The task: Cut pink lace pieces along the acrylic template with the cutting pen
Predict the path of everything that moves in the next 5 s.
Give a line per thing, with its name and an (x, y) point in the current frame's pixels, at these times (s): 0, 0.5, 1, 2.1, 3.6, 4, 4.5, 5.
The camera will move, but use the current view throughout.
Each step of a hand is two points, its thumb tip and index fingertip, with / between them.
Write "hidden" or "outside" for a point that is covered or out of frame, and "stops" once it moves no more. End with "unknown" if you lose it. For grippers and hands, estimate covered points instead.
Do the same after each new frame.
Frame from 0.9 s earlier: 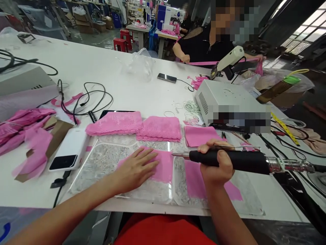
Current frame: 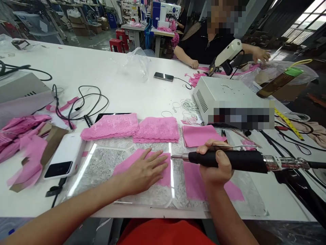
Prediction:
black cutting pen: (235, 160) (234, 158) (232, 158) (229, 159) (173, 148) (172, 148) (172, 147) (167, 152)
left hand: (163, 176)/(169, 165) (163, 175)/(170, 164) (164, 177)/(171, 164) (165, 178)/(169, 164) (131, 178)/(136, 165) (131, 179)/(136, 165) (123, 178)/(129, 163) (111, 191)/(120, 176)
right hand: (217, 152)/(214, 146) (215, 149)/(212, 144) (215, 149)/(212, 143) (209, 151)/(209, 148) (158, 141)/(160, 136) (156, 140)/(159, 136) (157, 141)/(159, 137) (152, 146)/(153, 142)

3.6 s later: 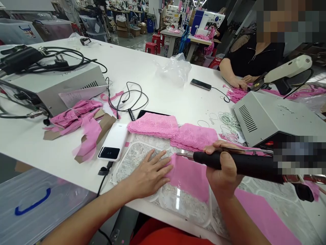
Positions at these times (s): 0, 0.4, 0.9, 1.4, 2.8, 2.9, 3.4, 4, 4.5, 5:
black cutting pen: (244, 165) (243, 164) (243, 163) (239, 168) (229, 169) (228, 169) (226, 169) (211, 173) (283, 176) (297, 184)
left hand: (169, 179)/(173, 167) (169, 179)/(173, 167) (165, 177)/(169, 164) (150, 186)/(159, 173) (148, 186)/(157, 176) (147, 187)/(157, 178) (148, 189)/(157, 179) (149, 189)/(157, 179) (147, 184)/(158, 177) (185, 194)/(190, 182)
right hand: (221, 152)/(222, 146) (219, 151)/(221, 146) (220, 151)/(221, 148) (214, 156)/(215, 151) (208, 159)/(209, 154) (207, 159)/(208, 155) (205, 159)/(206, 156) (190, 164)/(192, 159) (250, 161)/(247, 154) (265, 168)/(262, 161)

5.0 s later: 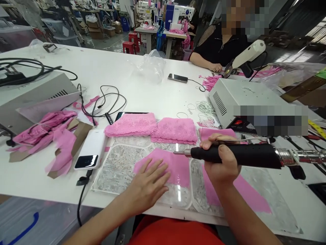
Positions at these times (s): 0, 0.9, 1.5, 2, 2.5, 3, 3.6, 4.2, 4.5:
black cutting pen: (242, 155) (229, 149) (240, 153) (268, 159) (270, 168) (267, 167) (268, 168) (275, 178) (308, 181)
left hand: (166, 185)/(170, 174) (166, 186)/(171, 176) (166, 187)/(171, 177) (166, 188)/(172, 179) (184, 203)/(188, 192) (184, 204)/(188, 192) (184, 205)/(188, 193) (182, 205)/(188, 194) (185, 204)/(191, 193)
right hand: (220, 146)/(219, 142) (208, 142)/(208, 139) (218, 145)/(219, 142) (243, 152)/(241, 147) (244, 161)/(242, 153) (242, 160)/(241, 153) (244, 161)/(242, 155) (246, 169)/(243, 164) (277, 172)/(272, 164)

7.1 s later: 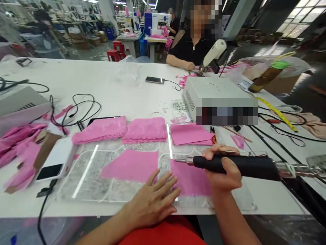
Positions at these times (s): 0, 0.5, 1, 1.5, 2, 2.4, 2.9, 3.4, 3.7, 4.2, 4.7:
black cutting pen: (243, 167) (233, 166) (232, 166) (230, 164) (235, 172) (234, 170) (243, 184) (254, 180) (258, 176) (256, 171) (252, 169)
left hand: (175, 207)/(181, 191) (178, 216)/(183, 192) (179, 220)/(184, 193) (178, 219)/(182, 197) (178, 220)/(181, 201) (177, 219)/(180, 201) (177, 219)/(180, 200) (176, 214)/(180, 196) (175, 188)/(178, 175) (179, 189)/(179, 172) (177, 186)/(179, 171)
right hand: (224, 160)/(222, 154) (216, 160)/(214, 151) (215, 161)/(213, 153) (212, 159)/(212, 153) (219, 168)/(215, 160) (217, 166)/(215, 160) (223, 181)/(218, 171) (235, 175)/(231, 167) (238, 168)/(236, 160) (235, 166)/(234, 158) (233, 162)/(232, 156)

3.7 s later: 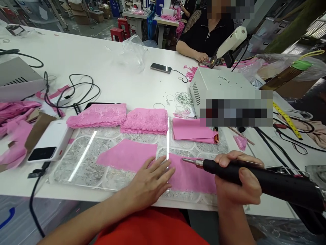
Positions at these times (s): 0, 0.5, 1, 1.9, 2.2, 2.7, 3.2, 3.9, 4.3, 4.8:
black cutting pen: (262, 180) (260, 175) (256, 173) (275, 180) (300, 186) (298, 188) (321, 197) (317, 200) outside outside
left hand: (170, 182)/(174, 169) (173, 182)/(175, 166) (171, 180)/(176, 166) (171, 177)/(176, 165) (171, 176)/(176, 165) (170, 176)/(176, 164) (170, 177)/(176, 164) (168, 176)/(176, 164) stops
right hand: (240, 169)/(240, 161) (238, 167)/(237, 159) (235, 163)/(236, 157) (249, 167)/(251, 161) (271, 170)/(271, 164) (271, 172)/(273, 166) (287, 178)/(287, 171) (287, 182)/(285, 176) (301, 190)/(298, 182) (302, 193)/(302, 188)

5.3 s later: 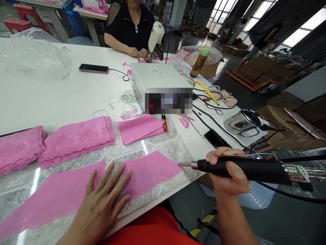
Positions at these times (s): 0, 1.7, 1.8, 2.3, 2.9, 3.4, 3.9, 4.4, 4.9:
black cutting pen: (247, 169) (198, 178) (198, 178) hidden hidden hidden hidden hidden hidden
pink lace piece: (53, 198) (53, 198) (53, 198) (53, 198) (53, 198) (17, 185) outside hidden hidden
pink lace piece: (149, 172) (122, 167) (113, 169) (90, 192) (77, 199) (44, 169) outside hidden hidden
left hand: (125, 193)/(131, 173) (84, 158)/(84, 158) (74, 166)/(72, 167) (24, 218)/(26, 218) outside/(17, 228) outside outside (57, 156)/(58, 158) (38, 154)/(44, 159)
right hand: (228, 163)/(225, 157) (163, 193)/(163, 184) (147, 191)/(147, 179) (115, 187)/(115, 189) (96, 215)/(93, 209) (35, 159)/(65, 156) (36, 151)/(35, 153) (88, 152)/(88, 148) (87, 141)/(85, 139)

